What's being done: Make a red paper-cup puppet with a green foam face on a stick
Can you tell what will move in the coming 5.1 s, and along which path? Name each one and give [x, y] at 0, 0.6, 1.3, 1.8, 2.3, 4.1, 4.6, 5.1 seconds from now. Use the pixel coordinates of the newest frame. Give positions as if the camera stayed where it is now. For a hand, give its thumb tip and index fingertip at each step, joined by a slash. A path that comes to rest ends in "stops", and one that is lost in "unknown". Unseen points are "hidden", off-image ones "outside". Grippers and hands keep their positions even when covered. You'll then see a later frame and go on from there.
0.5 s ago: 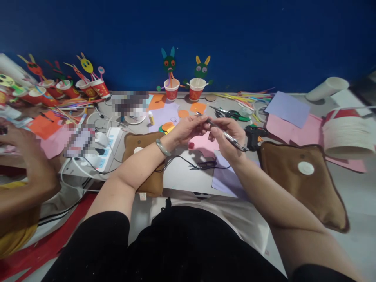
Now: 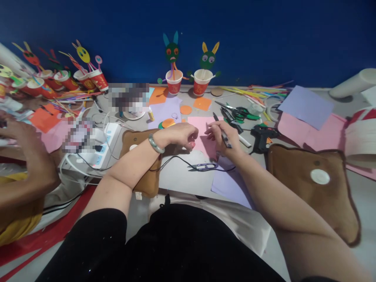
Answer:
black and silver pen: [222, 132] [206, 141] [208, 141] [209, 140] [218, 136] hidden hidden [229, 169]
small red bottle cap: [191, 145] [193, 132] [194, 136] [194, 138] [194, 137] [193, 140] [196, 140] [199, 142]
left hand: [188, 148]/[192, 142] [191, 136]/[189, 136] [197, 138]/[197, 141] [192, 141]/[191, 144] [193, 141]/[192, 143] [190, 142]/[190, 144] [193, 142]/[193, 143] [198, 146]/[196, 148]
right hand: [208, 124]/[206, 128] [196, 149]/[192, 136] [198, 149]/[193, 136] [200, 148]/[194, 137] [206, 138]/[202, 131] unknown

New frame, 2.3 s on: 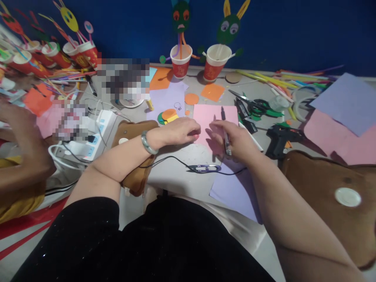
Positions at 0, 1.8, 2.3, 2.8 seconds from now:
black and silver pen: [226, 133] hidden hidden [233, 175]
small red bottle cap: [197, 133] [195, 136] [198, 137] [201, 140]
left hand: [196, 136]/[194, 138] [192, 138]/[192, 140] [195, 138]/[196, 139] [200, 144]/[198, 145]

